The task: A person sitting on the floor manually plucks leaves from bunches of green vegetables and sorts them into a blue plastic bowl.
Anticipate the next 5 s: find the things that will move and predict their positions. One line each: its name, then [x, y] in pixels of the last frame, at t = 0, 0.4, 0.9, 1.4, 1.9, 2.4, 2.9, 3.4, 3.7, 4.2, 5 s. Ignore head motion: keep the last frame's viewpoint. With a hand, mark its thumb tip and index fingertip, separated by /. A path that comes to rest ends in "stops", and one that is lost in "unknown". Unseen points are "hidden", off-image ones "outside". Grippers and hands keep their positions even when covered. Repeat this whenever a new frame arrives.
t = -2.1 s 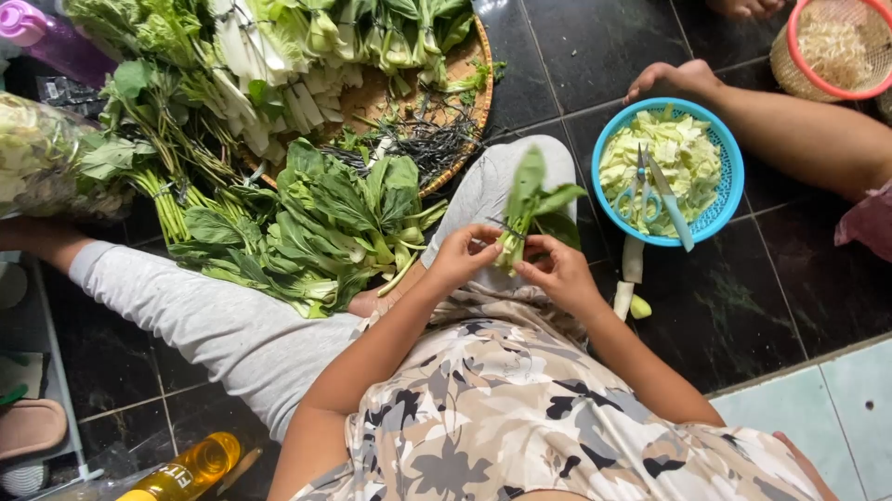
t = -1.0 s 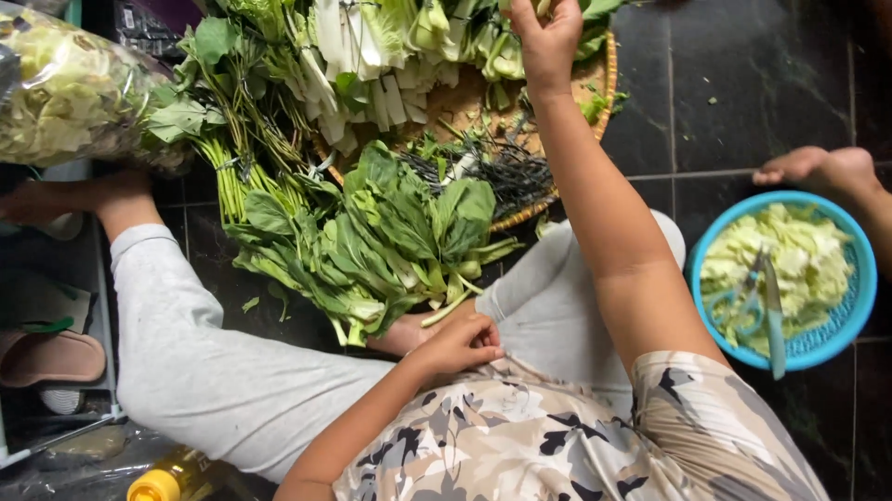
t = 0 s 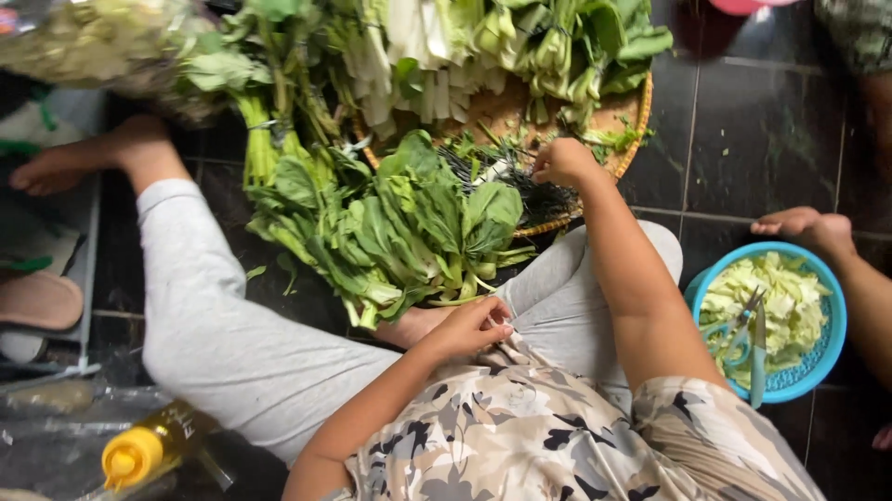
bok choy bunch: hidden hidden hidden hidden hidden hidden hidden hidden hidden [435, 198] [404, 192]
thin black tie string: hidden hidden hidden hidden [538, 135] [565, 143] [512, 273] [575, 300] [558, 295] [626, 292] [603, 281]
left hand: [511, 336]/[509, 319] [477, 349]/[473, 327] [455, 377]/[448, 348] [457, 354]/[455, 329] [479, 330]/[473, 303] [536, 316]/[529, 285] [519, 288]/[512, 252] [528, 303]/[528, 305] [535, 302]/[533, 303] [540, 301]/[533, 298] [519, 285]/[512, 273]
right hand: [533, 178]/[536, 172] [531, 159]/[535, 138] [551, 141]/[559, 119] [530, 146]/[531, 144] [541, 131]/[542, 125] [574, 137]/[565, 135] [513, 282]/[511, 275] [628, 313]/[634, 308] [549, 259]/[558, 243] [427, 244]/[432, 234] [406, 246]/[411, 239]

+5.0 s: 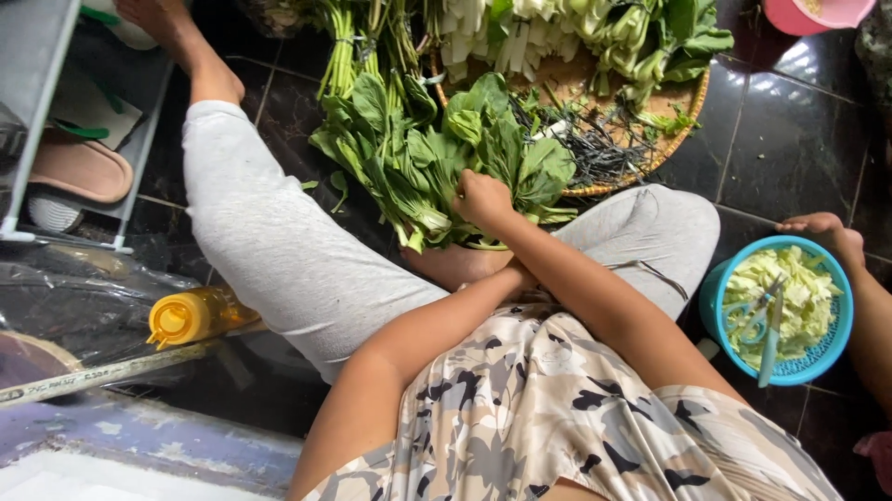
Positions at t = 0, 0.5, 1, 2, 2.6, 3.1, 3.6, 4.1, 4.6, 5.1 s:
bok choy bunch: [467, 146] [442, 161] [498, 137] [603, 210] [645, 249] [641, 244] stops
thin black tie string: [644, 269] [646, 268] [654, 277] hidden [600, 273] [668, 301] [669, 298] [587, 271] stops
left hand: [562, 257]/[554, 247] [560, 257]/[554, 245] [537, 246]/[545, 244] [587, 228]/[595, 227] [575, 282]/[579, 273] [566, 295]/[547, 285] [559, 294]/[525, 291] [566, 289]/[561, 270] [567, 282]/[566, 279] [575, 279]/[574, 279]
right hand: [457, 198]/[465, 192] [449, 197]/[463, 192] [498, 164]/[504, 139] [614, 242]/[615, 228] [652, 293]/[680, 297] [509, 238]/[521, 233] [518, 199]/[520, 203] [710, 216]/[734, 201] [642, 285]/[653, 280] [674, 235]/[680, 230]

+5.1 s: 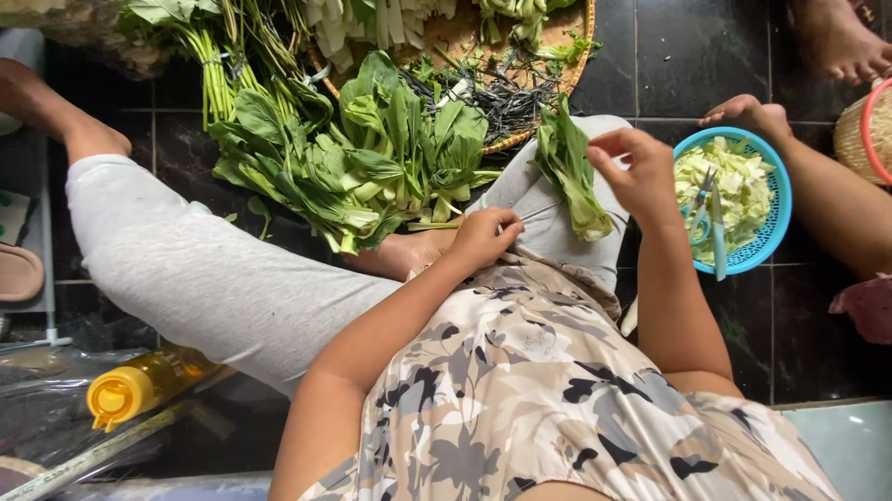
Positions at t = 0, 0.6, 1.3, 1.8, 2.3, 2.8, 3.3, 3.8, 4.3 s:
bok choy bunch: [571, 174] [571, 174] [571, 174] [571, 174] [571, 174] [579, 179] [584, 192] [586, 199] [575, 200]
thin black tie string: [532, 220] hidden hidden hidden [543, 214] [559, 216] [595, 214] [589, 230] [576, 234]
left hand: [518, 227]/[519, 228] [517, 252]/[508, 252] [515, 250]/[504, 257] [528, 245]/[520, 249] [525, 227]/[526, 226] [555, 225]/[562, 216] [561, 214]/[578, 202] [586, 237]/[588, 235] [577, 243]/[577, 219]
right hand: [588, 154]/[592, 147] [451, 188]/[450, 160] [387, 156]/[382, 125] [389, 161]/[364, 141] [589, 158]/[605, 150] [586, 218]/[592, 215] [610, 218]/[613, 214] [599, 220]/[598, 223] [581, 237]/[582, 234]

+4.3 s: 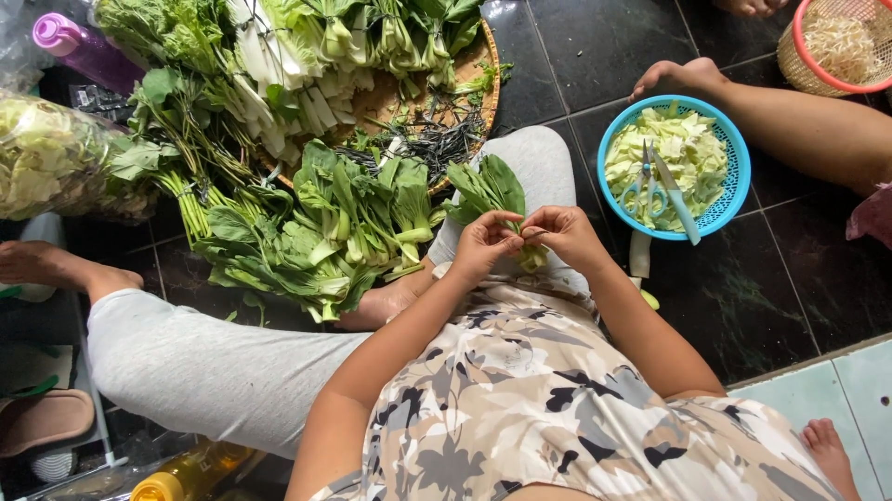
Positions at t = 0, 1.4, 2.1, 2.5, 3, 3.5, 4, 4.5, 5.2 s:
thin black tie string: [520, 231] [510, 229] [523, 225] [511, 236] [505, 230] [500, 231] [501, 229] [509, 233] [510, 231]
left hand: [523, 239]/[518, 217] [508, 232]/[507, 231] [498, 234]/[498, 234] [506, 232]/[503, 231] [509, 240]/[503, 238] [501, 231]/[496, 233] [499, 229]/[494, 229] [505, 232]/[500, 231] [493, 226]/[488, 219]
right hand: [524, 232]/[525, 229] [523, 229]/[515, 231] [552, 220]/[551, 216] [516, 245]/[517, 247] [503, 229]/[507, 222] [507, 237]/[506, 233] [505, 231]/[507, 225] [512, 238]/[513, 236] [521, 246]/[529, 226]

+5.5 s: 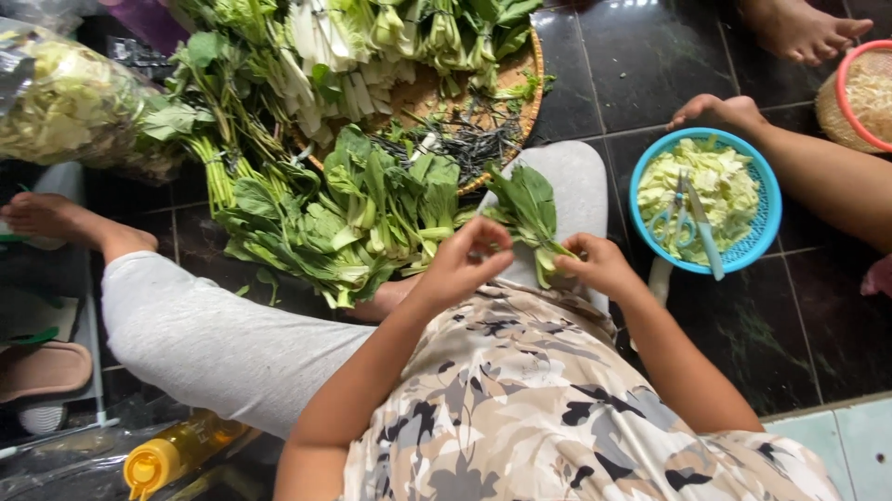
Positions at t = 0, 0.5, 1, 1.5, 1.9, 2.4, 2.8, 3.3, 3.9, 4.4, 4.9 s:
bok choy bunch: [532, 223] outside outside [445, 29] stops
broad-leaf bok choy bunch: hidden hidden hidden hidden hidden hidden [304, 228] [322, 233] [309, 211] [311, 187] [443, 125]
thin black tie string: hidden hidden hidden [453, 120] [454, 127] [524, 243] [531, 247] [584, 227] [584, 219] [561, 228] [538, 237]
left hand: [515, 260]/[508, 241] [248, 253]/[227, 230] [238, 259]/[219, 235] [262, 246]/[245, 226] [361, 224]/[344, 205] [504, 256]/[501, 269] [513, 269]/[502, 262] [510, 264]/[502, 265] [509, 266]/[502, 260] [500, 265]/[496, 269] [502, 259]/[487, 244]
right hand: [558, 264]/[563, 255] [511, 20]/[507, 12] [441, 4]/[441, 8] [453, 125]/[457, 121] [457, 123]/[459, 129] [542, 233]/[555, 236] [509, 200]/[514, 180] [347, 278]/[355, 262] [346, 232]/[348, 207] [334, 204]/[340, 197] [482, 175]/[478, 151]

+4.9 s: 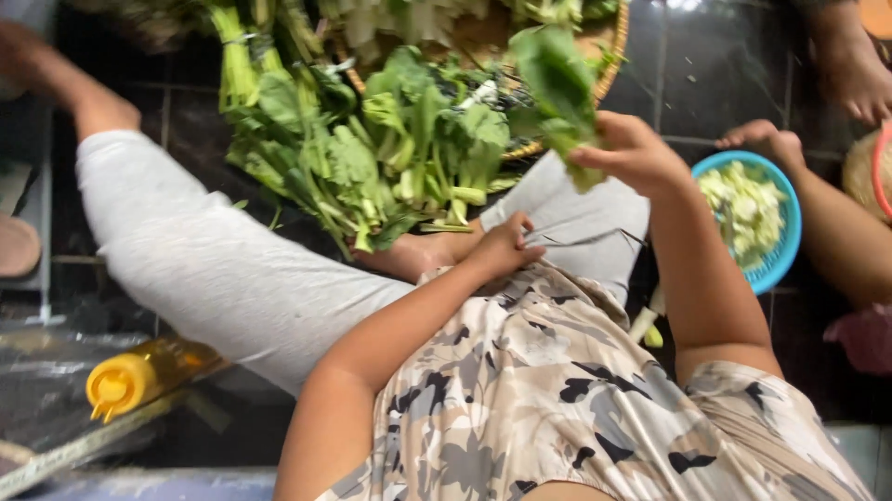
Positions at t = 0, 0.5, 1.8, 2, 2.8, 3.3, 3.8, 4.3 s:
broad-leaf bok choy bunch: [563, 104] [609, 213] [593, 212] [593, 212] [593, 212] [593, 212] [592, 227] [597, 231]
thin black tie string: [585, 241] [566, 251] [636, 242] [632, 236] [633, 241] [561, 250] [554, 258] [624, 237]
left hand: [544, 253]/[529, 233] [553, 265]/[548, 244] [542, 259]/[527, 252] [538, 259]/[525, 252] [550, 269]/[540, 253] [551, 261]/[550, 242] [545, 259]/[543, 257] [574, 261]/[583, 262]
right hand: [567, 166]/[569, 139] [603, 245]/[625, 242] [358, 196]/[396, 203] [369, 198]/[396, 199] [412, 174]/[406, 169] [603, 216]/[605, 199] [608, 266]/[612, 249] [601, 268]/[615, 246]

